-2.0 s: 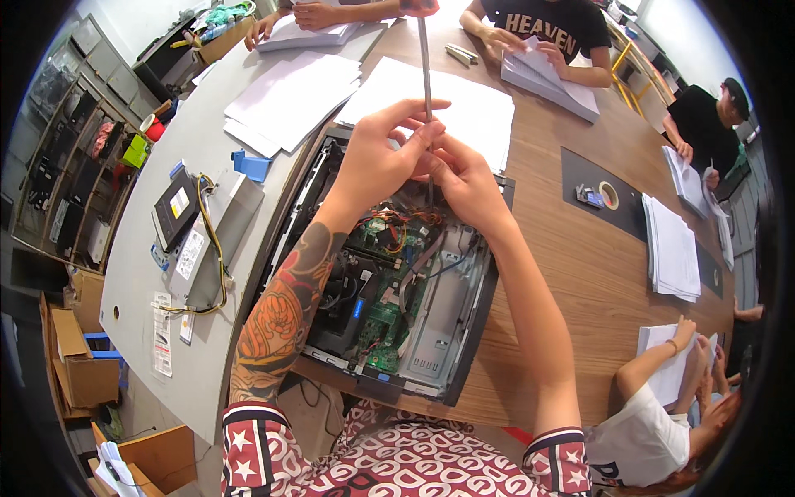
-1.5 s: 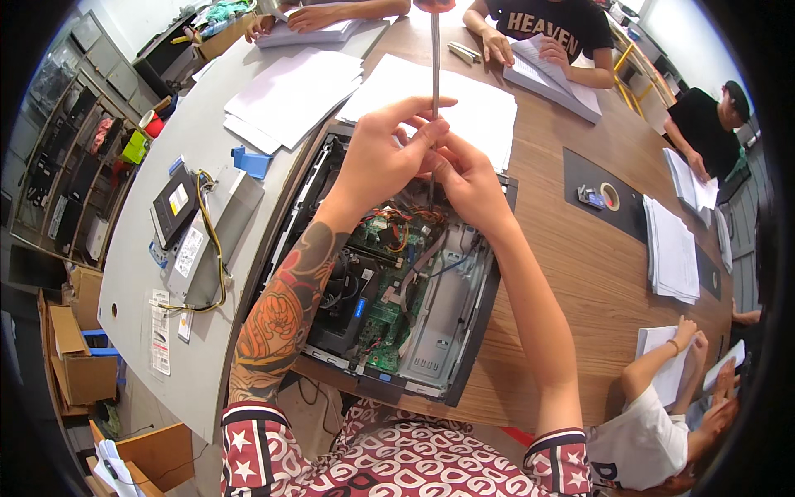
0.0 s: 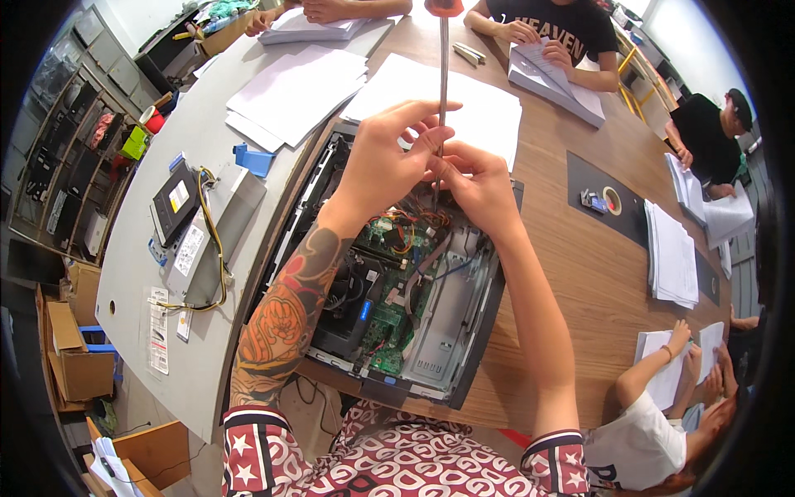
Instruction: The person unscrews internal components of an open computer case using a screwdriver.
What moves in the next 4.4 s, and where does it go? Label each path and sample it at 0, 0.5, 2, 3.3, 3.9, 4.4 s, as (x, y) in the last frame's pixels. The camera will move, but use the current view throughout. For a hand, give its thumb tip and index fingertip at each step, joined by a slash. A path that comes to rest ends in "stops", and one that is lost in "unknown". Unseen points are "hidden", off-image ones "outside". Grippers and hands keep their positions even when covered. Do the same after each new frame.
long screwdriver with orange and black handle: (443, 75) (458, 75) (408, 88) (488, 85) (498, 79) (504, 77)
left hand: (449, 131)/(457, 108) (449, 132)/(466, 105) (406, 200)/(406, 187) (418, 214)/(424, 201) (411, 208)/(422, 201) (411, 208)/(425, 202)
right hand: (428, 160)/(422, 155) (427, 163)/(428, 157) (417, 153)/(423, 152) (437, 148)/(444, 150) (440, 146)/(448, 151) (444, 147)/(450, 150)

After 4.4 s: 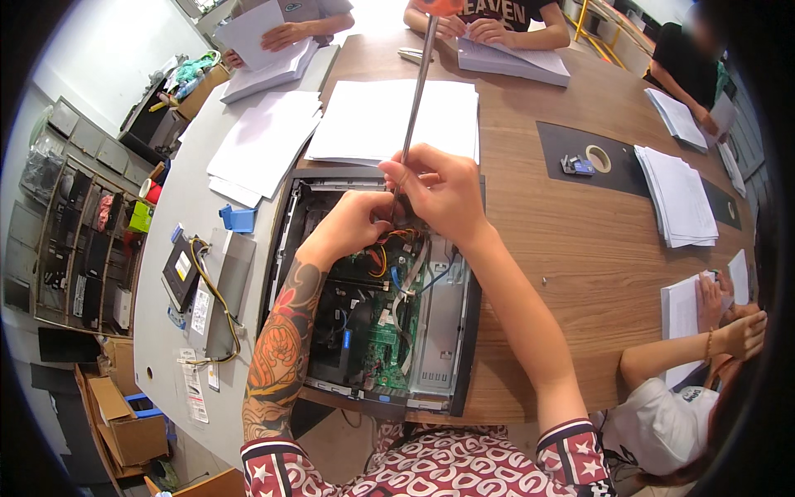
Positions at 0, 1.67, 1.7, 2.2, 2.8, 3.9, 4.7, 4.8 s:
long screwdriver with orange and black handle: (422, 77) (422, 83) (423, 83) (416, 89) (392, 93) (381, 95) (372, 99) (373, 100)
left hand: (385, 229)/(397, 219) (383, 227)/(393, 212) (381, 226)/(392, 210) (360, 223)/(383, 219) (366, 233)/(395, 228) stops
right hand: (384, 167)/(394, 167) (382, 168)/(394, 169) (382, 168)/(394, 168) (383, 170)/(392, 171) (382, 180)/(391, 178) (384, 181)/(385, 178) stops

